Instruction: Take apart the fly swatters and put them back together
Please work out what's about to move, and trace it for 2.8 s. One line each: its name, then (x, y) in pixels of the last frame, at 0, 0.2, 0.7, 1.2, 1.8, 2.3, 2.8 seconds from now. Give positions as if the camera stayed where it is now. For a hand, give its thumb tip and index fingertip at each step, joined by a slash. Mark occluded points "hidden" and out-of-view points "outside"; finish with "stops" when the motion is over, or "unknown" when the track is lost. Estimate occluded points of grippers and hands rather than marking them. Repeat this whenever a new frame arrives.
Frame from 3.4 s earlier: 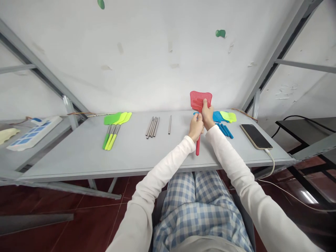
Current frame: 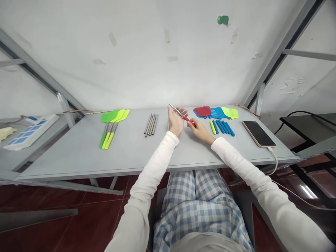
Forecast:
telescopic metal rod: (177, 111) (174, 113) (162, 110) (165, 120) (161, 122) (155, 125) (155, 125)
red handle grip: (191, 122) (185, 126) (192, 135) (204, 123) hidden hidden hidden
telescopic metal rod: (168, 123) (168, 123) (168, 123) (168, 123) (164, 121) (157, 126) (157, 126)
left hand: (167, 105)/(177, 109) (171, 103)/(173, 113) (154, 99)/(153, 105) (171, 116)/(165, 112) (163, 123)/(163, 116) (141, 120)/(136, 118) (129, 129)/(128, 129)
right hand: (188, 122)/(190, 127) (185, 125)/(190, 132) (191, 132)/(197, 141) (204, 125)/(202, 121) (208, 124)/(206, 119) (205, 122)/(205, 118) (203, 122)/(202, 120)

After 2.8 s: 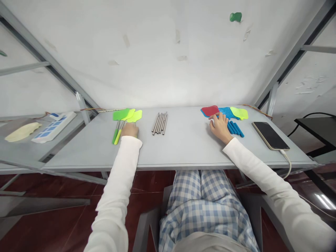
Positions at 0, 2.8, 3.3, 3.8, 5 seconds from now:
neon yellow fly swatter head: (136, 115) (202, 101) (196, 101) (204, 100) (207, 95)
telescopic metal rod: (129, 127) hidden hidden hidden (205, 129)
right hand: (212, 121)/(210, 119) (202, 106)/(203, 106) (201, 108)/(199, 108) (197, 104)/(200, 110) (211, 93)/(205, 101)

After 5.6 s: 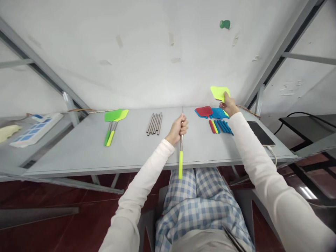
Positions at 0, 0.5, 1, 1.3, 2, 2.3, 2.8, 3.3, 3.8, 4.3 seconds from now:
neon yellow fly swatter head: (220, 93) (227, 103) (234, 113) stops
telescopic metal rod: (182, 133) (187, 131) (195, 125) (199, 107) (190, 113) (177, 107) (170, 111) (169, 118) (172, 119) (172, 121)
neon yellow handle grip: (181, 165) (189, 164) (193, 157) (194, 137) (187, 136) (185, 122) (182, 117) (180, 121) (185, 126) (182, 126)
left hand: (190, 114)/(187, 123) (187, 114)/(185, 122) (197, 107)/(196, 113) (198, 121)/(200, 125) (191, 112)/(192, 120) (180, 109)/(181, 111) (173, 109)/(173, 112) (164, 111)/(164, 118) (170, 111)/(166, 118) (171, 114)/(168, 121)

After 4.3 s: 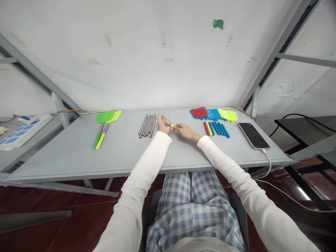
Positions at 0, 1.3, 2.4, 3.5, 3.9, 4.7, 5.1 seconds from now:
telescopic metal rod: (164, 122) (158, 119) (155, 123) (151, 127) stops
neon yellow handle grip: (174, 127) (174, 126) (206, 125) hidden hidden hidden hidden
neon yellow fly swatter head: (117, 115) (117, 115) (117, 115) (117, 115) (136, 103) (186, 99) (187, 99)
telescopic metal rod: (106, 128) (106, 128) (106, 128) (121, 122) (128, 119) (189, 126) (188, 125)
neon yellow handle grip: (100, 141) (100, 141) (100, 141) hidden hidden (190, 147) (187, 145)
left hand: (164, 114)/(161, 121) (151, 107)/(151, 117) (161, 123)/(161, 121) unknown
right hand: (175, 127)/(175, 131) (173, 126)/(175, 128) (204, 125)/(205, 123) (199, 126)/(196, 128) (198, 126)/(194, 128) (188, 104)/(182, 116) (182, 110)/(192, 102)

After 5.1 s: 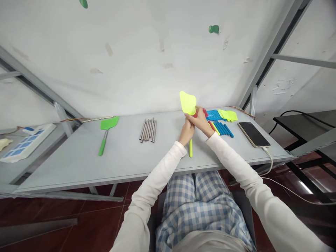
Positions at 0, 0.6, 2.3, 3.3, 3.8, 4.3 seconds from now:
neon yellow fly swatter head: (188, 102) (187, 107) (184, 112) (185, 108) (197, 102) (220, 109)
telescopic metal rod: (191, 128) (187, 127) (188, 129) (190, 134) (187, 136) (182, 134)
neon yellow handle grip: (191, 148) (187, 146) (192, 148) (193, 157) (188, 161) (194, 156)
left hand: (194, 121)/(194, 118) (191, 116)/(191, 121) (190, 121)/(190, 124) (189, 118)/(190, 117) (188, 118)/(187, 123) (174, 117)/(175, 120)
right hand: (184, 113)/(193, 105) (188, 112)/(186, 117) (183, 119)/(186, 112) (189, 114)/(187, 116) (200, 102)/(198, 108) (221, 108)/(223, 107)

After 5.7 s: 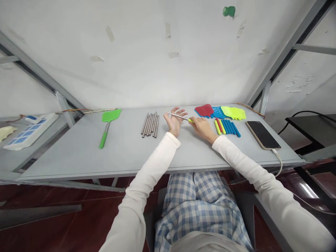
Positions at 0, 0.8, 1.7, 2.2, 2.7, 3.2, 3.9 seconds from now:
telescopic metal rod: (178, 116) (171, 121) (175, 127) (160, 122) stops
neon yellow handle grip: (192, 121) (180, 128) (201, 120) (208, 123) hidden hidden (215, 128)
green fly swatter: (108, 123) (108, 123) (108, 123) (108, 123) (108, 123) (119, 120) (196, 119)
left hand: (166, 111)/(179, 109) (167, 111)/(166, 120) (177, 123)/(173, 111) (162, 119)/(165, 116) (128, 120)/(124, 116) (121, 123)/(117, 122) (188, 126)/(192, 124)
right hand: (189, 123)/(190, 121) (178, 127)/(180, 132) (201, 122)/(197, 118) (210, 122)/(203, 122) (204, 123)/(199, 124) (202, 124)/(197, 126) (202, 112)/(197, 116)

